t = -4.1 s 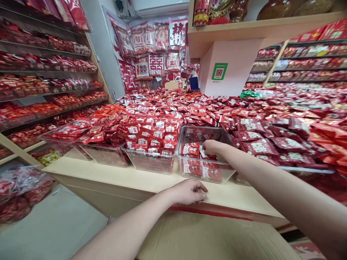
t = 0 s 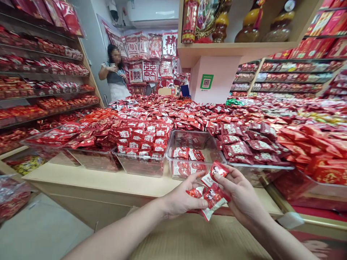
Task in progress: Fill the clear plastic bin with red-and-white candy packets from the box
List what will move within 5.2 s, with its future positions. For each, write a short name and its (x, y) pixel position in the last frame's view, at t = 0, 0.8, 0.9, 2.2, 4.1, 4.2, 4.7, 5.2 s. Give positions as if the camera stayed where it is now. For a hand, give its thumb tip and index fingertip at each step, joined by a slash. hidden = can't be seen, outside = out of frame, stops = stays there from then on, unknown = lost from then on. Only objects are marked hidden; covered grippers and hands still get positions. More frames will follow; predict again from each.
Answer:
red-and-white candy packet: (217, 173) (210, 151) (201, 146) (191, 155) (194, 155) (194, 155) (193, 155) hidden
red-and-white candy packet: (214, 199) (216, 209) (214, 210) (205, 206) stops
red-and-white candy packet: (195, 193) (199, 204) (198, 205) (193, 202) stops
left hand: (210, 206)/(207, 175) (209, 219)/(212, 206) (207, 218)/(210, 205) (198, 211)/(202, 201) stops
right hand: (217, 174)/(220, 166) (217, 146)/(216, 146) (206, 143)/(206, 143) (197, 165)/(194, 164) (204, 164)/(200, 162) (203, 163)/(200, 161) (203, 171)/(200, 168) unknown

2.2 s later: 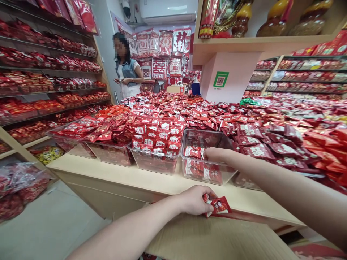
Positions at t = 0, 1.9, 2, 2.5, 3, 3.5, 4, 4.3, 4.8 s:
red-and-white candy packet: (204, 153) (207, 154) (206, 154) (206, 154) hidden hidden hidden hidden (214, 156)
red-and-white candy packet: (220, 206) (219, 204) (218, 204) (218, 204) (218, 205) (218, 205) (218, 205) (218, 207) (219, 177)
red-and-white candy packet: (207, 201) (205, 199) (205, 200) (205, 199) (204, 199) (205, 200) (205, 200) (204, 202) (204, 180)
left hand: (214, 211)/(217, 201) (213, 210)/(215, 200) (213, 210)/(215, 200) (212, 210)/(214, 200) (212, 210)/(214, 200) (212, 211)/(214, 201) (212, 212)/(215, 201) (211, 212)/(213, 201) (220, 184)/(213, 179)
right hand: (211, 165)/(207, 163) (218, 163)/(213, 161) (216, 163)/(212, 161) (218, 170)/(214, 168) unknown

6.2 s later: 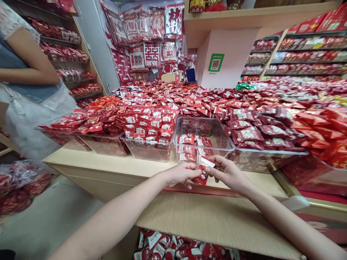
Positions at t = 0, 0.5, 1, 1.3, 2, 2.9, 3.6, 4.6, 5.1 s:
red-and-white candy packet: (206, 163) (185, 136) (182, 139) (181, 140) (186, 134) stops
red-and-white candy packet: (200, 177) (196, 182) (193, 181) (192, 182) (192, 167) (196, 168) (213, 135) (203, 137) (206, 141)
left hand: (204, 173)/(204, 177) (205, 191)/(204, 187) (203, 192)/(203, 187) (203, 191)/(204, 187) (197, 158)/(205, 153) (204, 174)/(201, 158) (200, 166)/(200, 165) (200, 188)/(202, 182) (199, 186)/(201, 180)
right hand: (205, 170)/(205, 165) (193, 136)/(188, 127) (188, 151)/(188, 151) (186, 148)/(185, 150) (201, 174)/(197, 164) (201, 170)/(199, 160) (216, 134)/(218, 133) (199, 134)/(199, 133) (197, 145)/(201, 144)

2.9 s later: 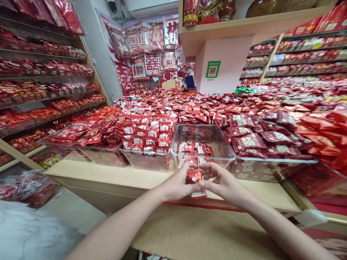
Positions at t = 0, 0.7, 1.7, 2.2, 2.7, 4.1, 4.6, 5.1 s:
red-and-white candy packet: (196, 180) (212, 145) (204, 144) (207, 149) hidden hidden hidden hidden
left hand: (204, 187)/(200, 168) (200, 178)/(200, 176) (201, 201)/(204, 194) stops
right hand: (200, 183)/(199, 171) (214, 144)/(217, 142) (200, 141)/(199, 140) (198, 153)/(202, 152) (203, 158)/(203, 153) (207, 166)/(207, 161) (205, 161)/(204, 156) unknown

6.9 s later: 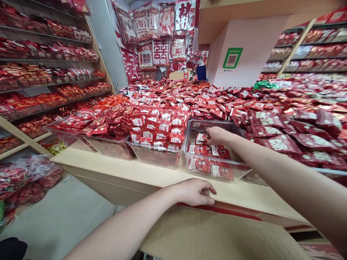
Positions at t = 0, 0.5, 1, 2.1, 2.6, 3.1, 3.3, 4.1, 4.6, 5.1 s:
right hand: (209, 142)/(209, 138) (206, 144)/(204, 140) (199, 142)/(201, 140) (201, 143)/(201, 139) (201, 138)/(202, 136) (211, 148)/(213, 147) (211, 149)/(212, 148) (204, 149)/(212, 150) stops

